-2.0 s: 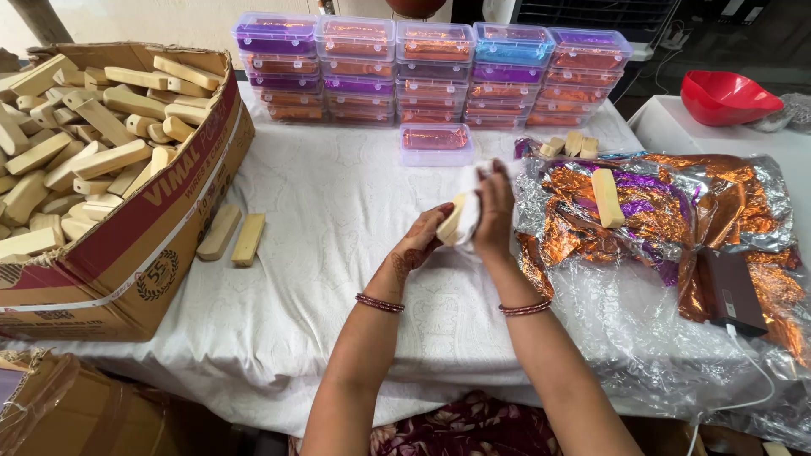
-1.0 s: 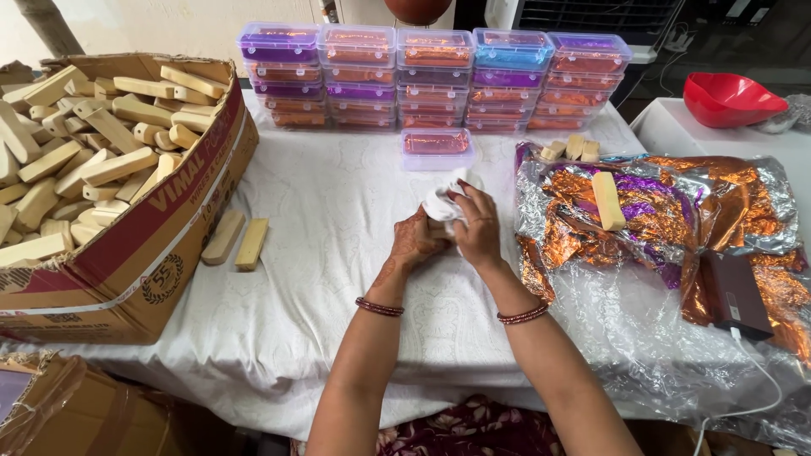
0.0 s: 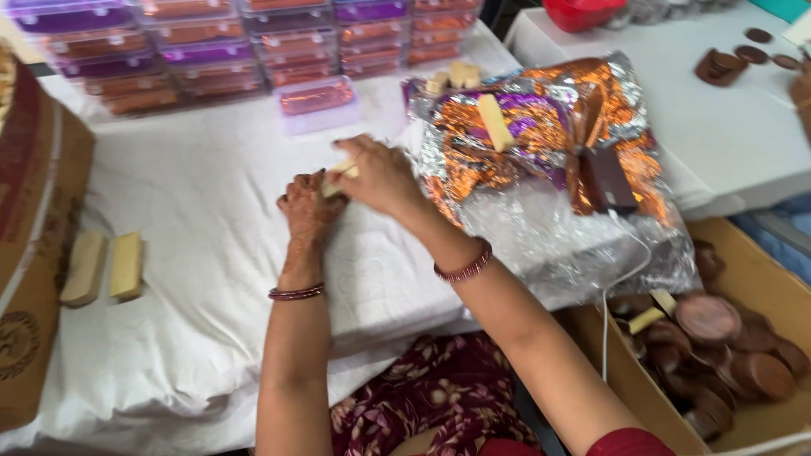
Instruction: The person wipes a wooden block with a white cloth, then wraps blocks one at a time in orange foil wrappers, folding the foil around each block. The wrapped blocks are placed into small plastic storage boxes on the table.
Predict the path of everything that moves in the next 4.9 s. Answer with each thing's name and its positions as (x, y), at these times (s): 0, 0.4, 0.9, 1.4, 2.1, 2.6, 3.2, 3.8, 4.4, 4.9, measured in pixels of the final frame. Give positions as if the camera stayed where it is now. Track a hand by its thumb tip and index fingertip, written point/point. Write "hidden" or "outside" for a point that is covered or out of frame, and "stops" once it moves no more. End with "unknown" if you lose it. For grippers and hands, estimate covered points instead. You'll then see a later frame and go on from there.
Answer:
small orange foil scrap: (444, 203) (444, 203) (444, 203) (444, 203) (444, 203) (444, 203) (444, 203) (444, 203) (444, 203) (464, 227)
left hand: (350, 201)/(324, 169) (348, 196)/(323, 167) (362, 179)/(345, 148) (536, 307)/(576, 274) (549, 292)/(576, 267) (550, 302)/(550, 267) (468, 169)/(447, 157) (462, 176)/(442, 158) (442, 170)/(433, 157) (442, 170)/(434, 158)
right hand: (330, 177)/(340, 145) (480, 290)/(487, 297) (566, 283)/(577, 275) (566, 293)/(572, 276) (490, 208)/(502, 182) (507, 186)/(506, 174) (488, 185)/(494, 172) (488, 191)/(491, 168) (483, 202)/(481, 178) (475, 210)/(473, 198)

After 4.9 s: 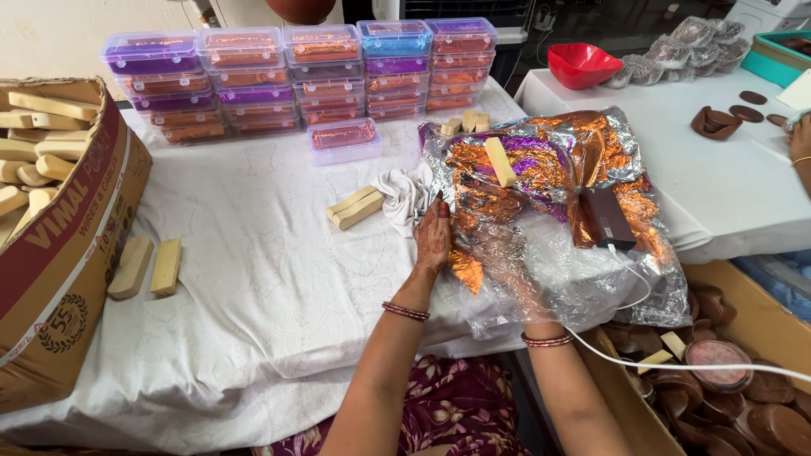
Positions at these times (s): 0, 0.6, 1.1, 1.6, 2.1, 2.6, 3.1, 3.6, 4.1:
small orange foil scrap: (465, 260) (478, 259) (481, 342) (413, 248) (385, 250) (361, 231) (444, 234) (640, 305) (521, 303)
left hand: (443, 203)/(438, 193) (445, 205)/(447, 198) (493, 238)/(482, 210) (349, 174)/(397, 179) (378, 212)/(380, 195) (364, 200)/(353, 196) (456, 267)/(462, 238) (502, 315)/(525, 296) (508, 280)/(512, 269)
right hand: (476, 244)/(475, 233) (506, 287)/(493, 272) (514, 394)/(506, 376) (381, 176)/(381, 170) (378, 208)/(364, 181) (407, 231)/(401, 208) (456, 243)/(457, 210) (653, 313)/(658, 300) (535, 313)/(538, 318)

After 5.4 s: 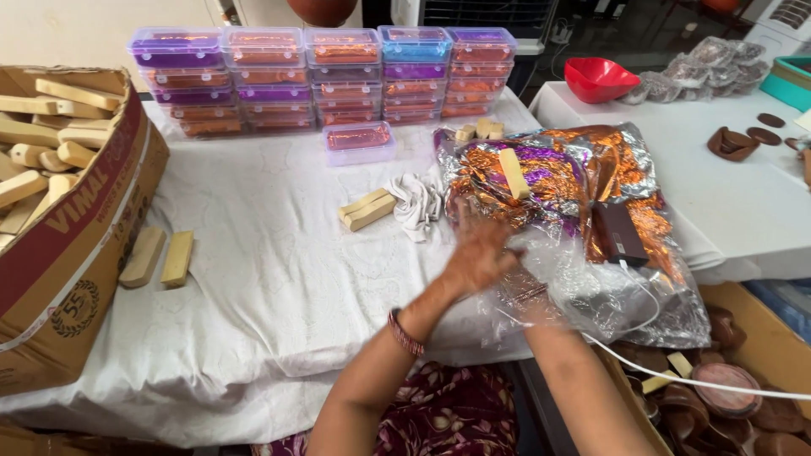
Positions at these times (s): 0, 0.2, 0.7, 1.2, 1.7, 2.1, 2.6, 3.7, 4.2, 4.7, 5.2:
orange and silver foil sheet: hidden hidden hidden hidden hidden hidden (516, 239) (526, 275) (526, 291) (524, 357) (404, 164)
left hand: (521, 259)/(517, 234) (496, 225)/(482, 200) (494, 233)/(481, 210) (493, 234)/(484, 210) (493, 231)/(486, 210) (497, 234)/(489, 211) (507, 237)/(497, 211) (515, 271)/(516, 250) (512, 267)/(512, 246) (511, 271)/(509, 249) (495, 276)/(492, 249)
right hand: (518, 252)/(514, 222) (455, 223)/(470, 207) (492, 260)/(513, 236) (502, 260)/(512, 238) (496, 270)/(506, 246) (491, 267)/(506, 243) (495, 286)/(507, 261) (524, 353)/(515, 329) (538, 355)/(545, 348) (552, 410)/(545, 389) (473, 144)/(474, 134)

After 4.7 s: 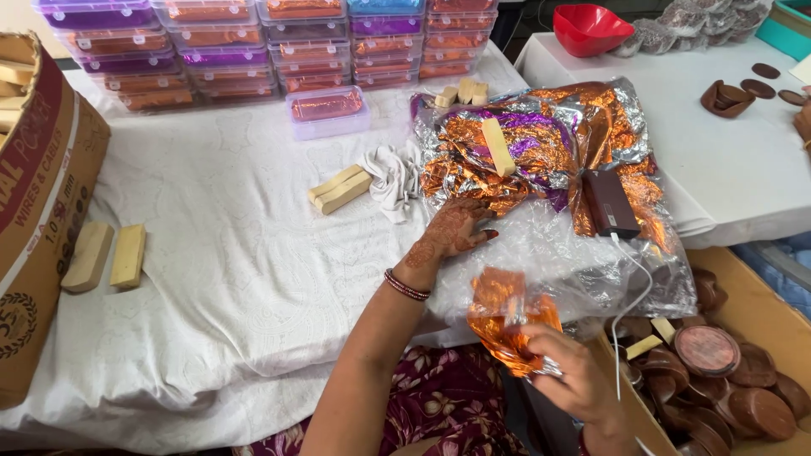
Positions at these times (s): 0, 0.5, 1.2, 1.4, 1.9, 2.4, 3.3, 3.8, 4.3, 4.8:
orange and silver foil sheet: (511, 323) (374, 128) (327, 174) (327, 176) (299, 147) (315, 191) (177, 244) (142, 248) (339, 307) (143, 354)
crumpled orange foil sheet: hidden hidden hidden hidden (411, 150) (399, 160) hidden hidden (337, 224) (341, 179)
left hand: (495, 236)/(493, 213) (479, 243)/(475, 214) (323, 168)/(323, 156) (332, 172)/(329, 154) (281, 176)/(277, 167) (302, 176)/(308, 164) (157, 265)/(134, 246) (130, 277)/(108, 242) (305, 273)/(326, 236) (118, 286)/(102, 311)
right hand: (539, 373)/(532, 353) (450, 100)/(450, 88) (353, 187)/(353, 150) (341, 204)/(343, 164) (417, 148)/(412, 138) (402, 158)/(400, 140) (356, 205)/(354, 188) (354, 207)/(352, 188) (355, 221)/(346, 201) (358, 173)/(363, 157)

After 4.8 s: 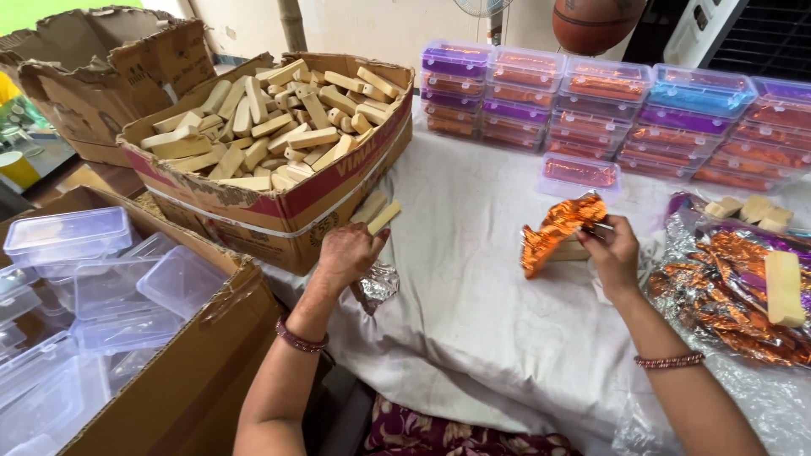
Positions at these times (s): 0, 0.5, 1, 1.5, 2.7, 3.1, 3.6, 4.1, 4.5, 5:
pair of wooden blocks: (570, 250) (570, 250) (570, 250) (545, 243) (651, 208) (572, 235) (591, 230) (592, 237) (571, 236) (549, 250)
orange and silver foil sheet: (376, 284) (381, 271) (382, 271) (381, 266) (583, 251) (564, 247) (570, 248) (554, 248) (548, 260) (548, 258)
crumpled orange foil sheet: (560, 231) (490, 148) (405, 219) stops
yellowish wooden block: (384, 218) (376, 204) (403, 220) (400, 229) stops
left hand: (387, 234)/(370, 246) (372, 227)/(356, 221) (370, 219)/(369, 211) (369, 224)/(361, 202) (553, 244)/(552, 210) (552, 243)/(548, 211) (551, 249)/(550, 226) (517, 237)/(534, 212) (553, 280)/(538, 231) (541, 278)/(535, 201)
right hand: (584, 231)/(595, 218) (470, 193)/(504, 163) (392, 273)/(395, 251) (560, 252)/(558, 224) (631, 221)/(654, 221) (569, 259)/(575, 236) (576, 249)/(602, 241) (585, 243)/(589, 244) (568, 257)/(589, 237) (587, 254)/(587, 247)

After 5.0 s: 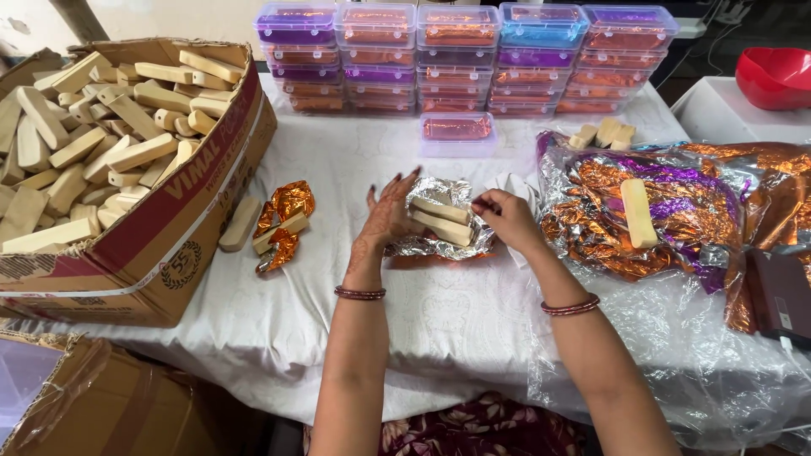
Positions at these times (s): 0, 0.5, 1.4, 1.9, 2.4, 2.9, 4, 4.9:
pair of wooden blocks: (441, 220) (441, 220) (440, 221) (484, 192) (458, 231) (460, 235) (463, 238) (456, 238)
left hand: (438, 248)/(416, 170) (476, 270)/(482, 247) (418, 233)/(404, 208) (426, 263)/(404, 204) (427, 257)/(398, 201) (425, 269)/(415, 214) (403, 272)/(402, 215) (407, 210)/(405, 189)
right hand: (476, 213)/(475, 205) (487, 222)/(495, 212) (452, 242)/(460, 208) (484, 215)/(503, 189) (473, 247)/(473, 216) (482, 251)/(470, 219) (495, 272)/(488, 268) (462, 252)/(461, 216)

